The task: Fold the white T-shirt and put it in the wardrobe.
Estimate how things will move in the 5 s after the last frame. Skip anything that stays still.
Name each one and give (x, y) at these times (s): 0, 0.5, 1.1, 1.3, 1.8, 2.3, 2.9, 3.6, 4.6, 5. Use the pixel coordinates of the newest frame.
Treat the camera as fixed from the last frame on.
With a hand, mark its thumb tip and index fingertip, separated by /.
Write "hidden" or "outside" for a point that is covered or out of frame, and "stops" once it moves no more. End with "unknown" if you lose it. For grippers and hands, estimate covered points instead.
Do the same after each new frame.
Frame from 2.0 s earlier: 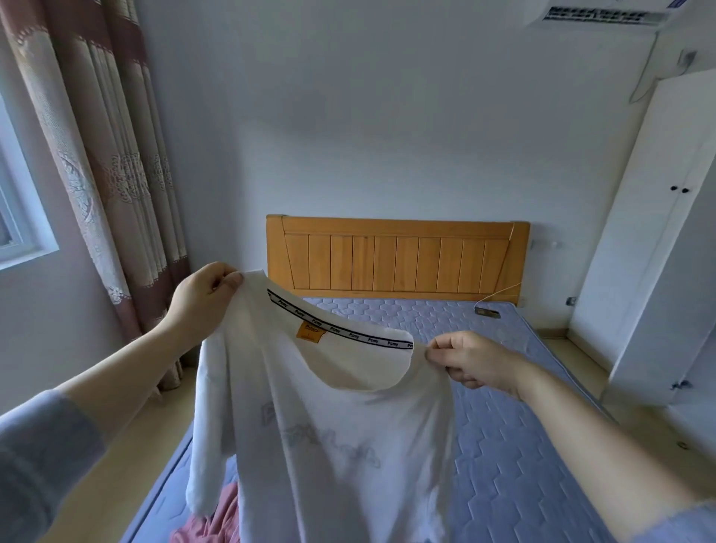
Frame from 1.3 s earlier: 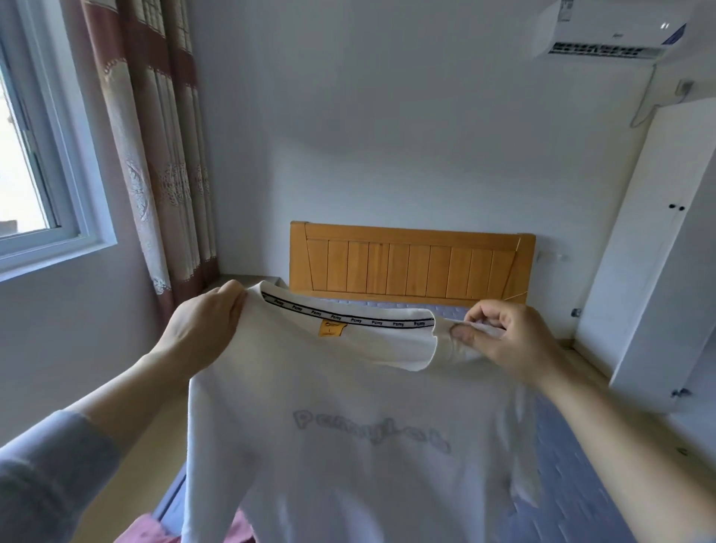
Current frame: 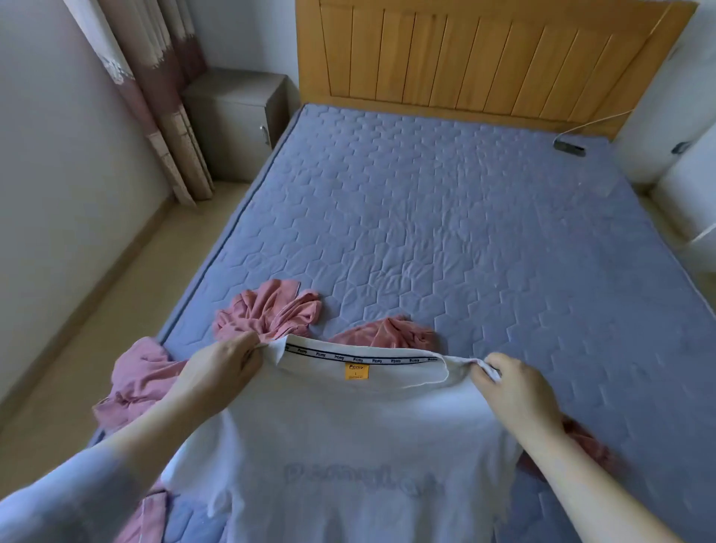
white T-shirt: (360, 476) (361, 400) (362, 387) (359, 383) (355, 378) (341, 371) (345, 380) (319, 365) (318, 363) (347, 377)
left hand: (254, 348)/(242, 358) (303, 313)/(300, 320) (316, 302)/(317, 296) (305, 313)/(303, 312) (272, 340)/(277, 345) (287, 355)/(287, 342) (286, 382)/(280, 370) (211, 328)/(208, 335) (234, 348)/(240, 345) (318, 378)/(326, 362)
right hand: (478, 367)/(505, 386) (438, 328)/(442, 336) (428, 320)/(436, 317) (408, 327)/(415, 312) (320, 331)/(317, 326) (299, 338)/(293, 333) (322, 339)/(318, 338) (287, 318)/(289, 311) (294, 363)/(295, 354) (350, 374)/(349, 368)

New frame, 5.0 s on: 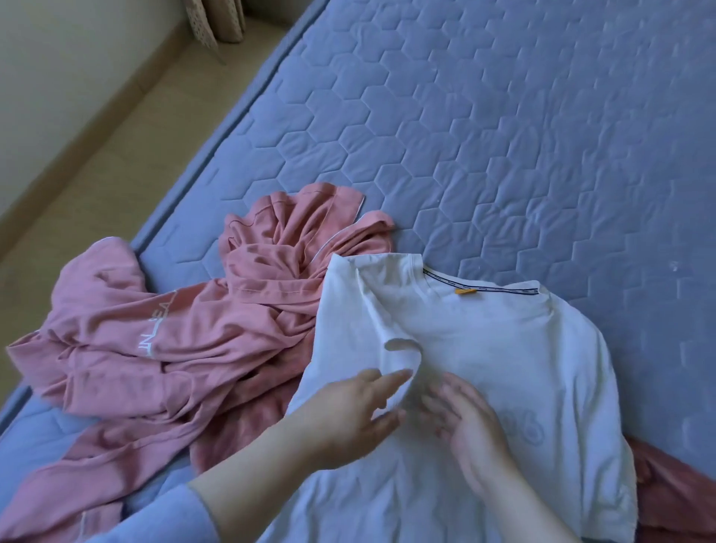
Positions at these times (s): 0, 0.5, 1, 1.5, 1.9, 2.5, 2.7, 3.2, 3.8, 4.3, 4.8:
white T-shirt: (459, 420) (453, 431) (448, 421) (450, 424) (457, 435) (460, 434) (486, 435) (494, 434) (530, 445) (494, 440) (533, 447)
left hand: (400, 403)/(413, 369) (310, 403)/(298, 394) (308, 408)/(296, 405) (304, 395)/(288, 388) (419, 399)/(418, 403) (585, 376)/(582, 367) (611, 369)/(615, 356) (618, 365)/(608, 358) (639, 358)/(633, 355) (600, 357)/(591, 351) (628, 339)/(616, 339)
right hand: (444, 388)/(439, 372) (414, 337)/(428, 332) (413, 321)/(419, 323) (432, 321)/(450, 306) (586, 397)/(579, 384) (617, 436)/(614, 434) (614, 438)/(609, 437) (628, 444)/(627, 441) (704, 467)/outside (669, 421)/(655, 436) outside

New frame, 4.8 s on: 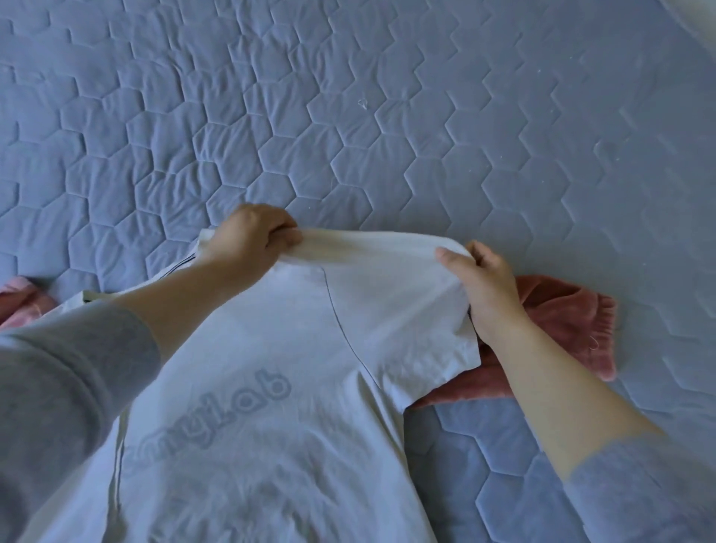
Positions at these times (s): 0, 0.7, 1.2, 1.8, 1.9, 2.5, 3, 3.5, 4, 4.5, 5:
white T-shirt: (235, 425) (257, 410) (261, 408) (295, 408) (313, 403) (283, 411) (195, 478) (184, 484) (195, 469) (194, 444) (197, 447)
left hand: (294, 228)/(292, 234) (347, 284)/(337, 256) (352, 290)/(338, 249) (415, 260)/(398, 241) (425, 266)/(409, 243) (404, 239)/(381, 241) (211, 299)/(231, 294) (179, 357)/(172, 351) (191, 334)/(185, 343) (113, 370)/(96, 330) (93, 363)/(58, 341)
right hand: (436, 252)/(457, 274) (431, 253)/(422, 259) (448, 268)/(433, 240) (446, 326)/(476, 287) (449, 334)/(476, 315) (463, 343)/(472, 352) (314, 436)/(311, 424) (295, 397)/(294, 395) (297, 321)/(295, 308) (269, 293)/(258, 225) (265, 297)/(266, 261)

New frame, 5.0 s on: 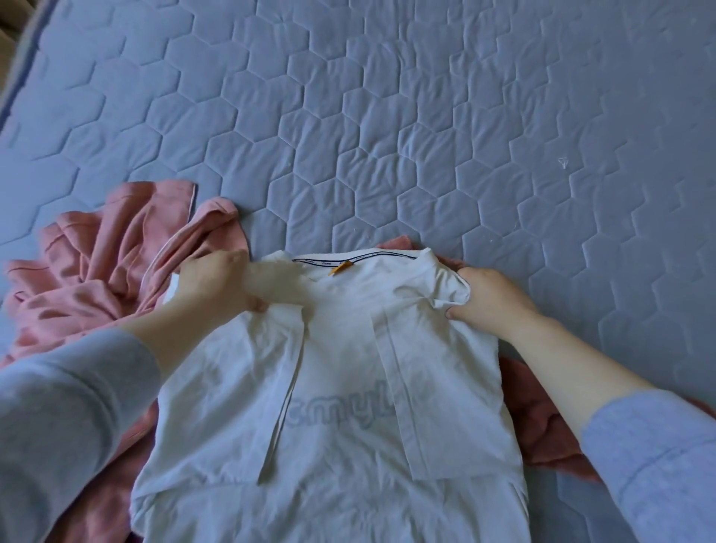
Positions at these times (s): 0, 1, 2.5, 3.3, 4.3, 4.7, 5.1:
white T-shirt: (336, 420) outside outside outside outside outside outside
left hand: (268, 304)/(242, 272) (182, 506)/(156, 516) outside outside outside outside outside
right hand: (442, 310)/(445, 275) (544, 484)/(551, 488) outside outside outside outside outside

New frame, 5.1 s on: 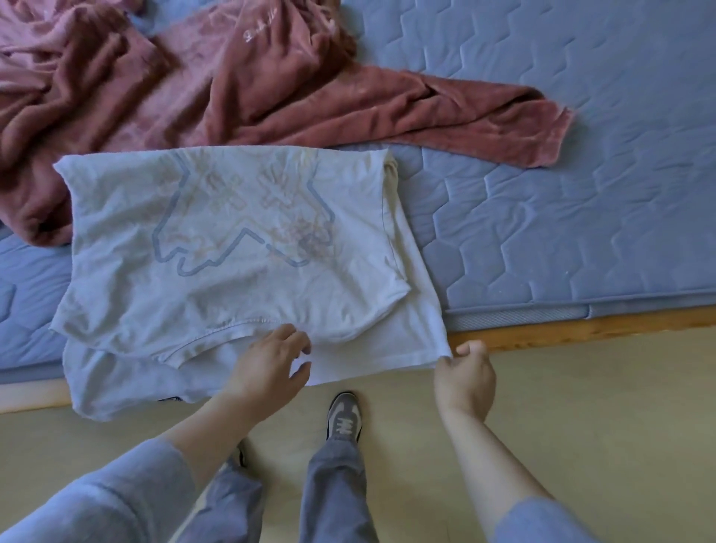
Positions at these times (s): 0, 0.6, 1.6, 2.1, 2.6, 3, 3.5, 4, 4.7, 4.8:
white T-shirt: (241, 269) (253, 264) (259, 270) (257, 270) (255, 274) (257, 275) (254, 277) (250, 270) (248, 278) (244, 272)
left hand: (309, 358)/(309, 350) (160, 330)/(166, 361) (96, 325)/(75, 342) (102, 342)/(120, 331) (135, 336)/(149, 330) (183, 382)/(183, 377) (169, 366)/(163, 409) (164, 245)/(163, 228) (169, 195)/(157, 183) (162, 183)/(151, 172)
right hand: (448, 359)/(457, 354) (365, 298)/(364, 301) (391, 289)/(397, 291) (404, 290)/(404, 291) (371, 301)/(358, 300) (353, 347)/(368, 332) (363, 327)/(369, 335) (319, 241)/(314, 236) (338, 179)/(337, 174) (338, 168)/(343, 167)

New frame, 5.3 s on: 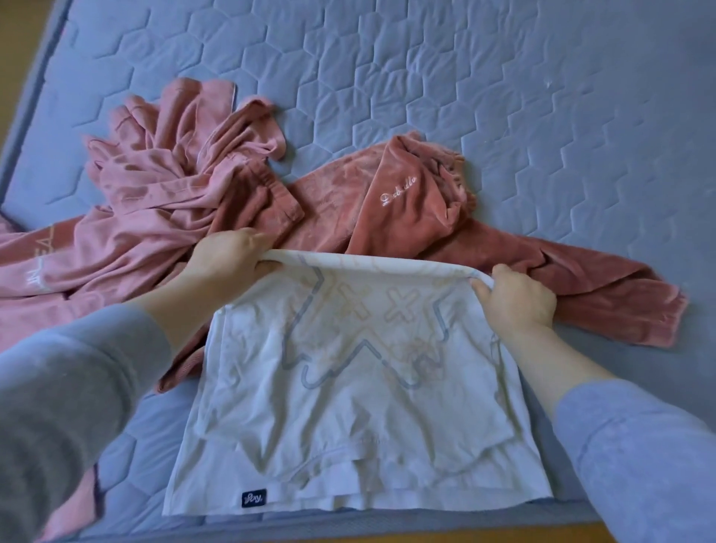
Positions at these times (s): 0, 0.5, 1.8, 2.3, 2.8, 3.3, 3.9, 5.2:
white T-shirt: (358, 381) (359, 393) (371, 438) (365, 446) (358, 443) (353, 439) (354, 439) (413, 451)
left hand: (280, 261)/(262, 254) (236, 271)/(224, 271) (219, 524)/(220, 470) (219, 406)/(202, 394) (214, 390)/(209, 402) (201, 362)/(194, 355) (356, 379)/(342, 367) (519, 380)/(498, 381)
right hand: (476, 276)/(500, 282) (522, 303)/(521, 303) (509, 499)/(501, 471) (424, 431)/(415, 411) (408, 420)/(400, 408) (440, 407)/(432, 398) (498, 381)/(500, 383) (544, 389)/(552, 392)

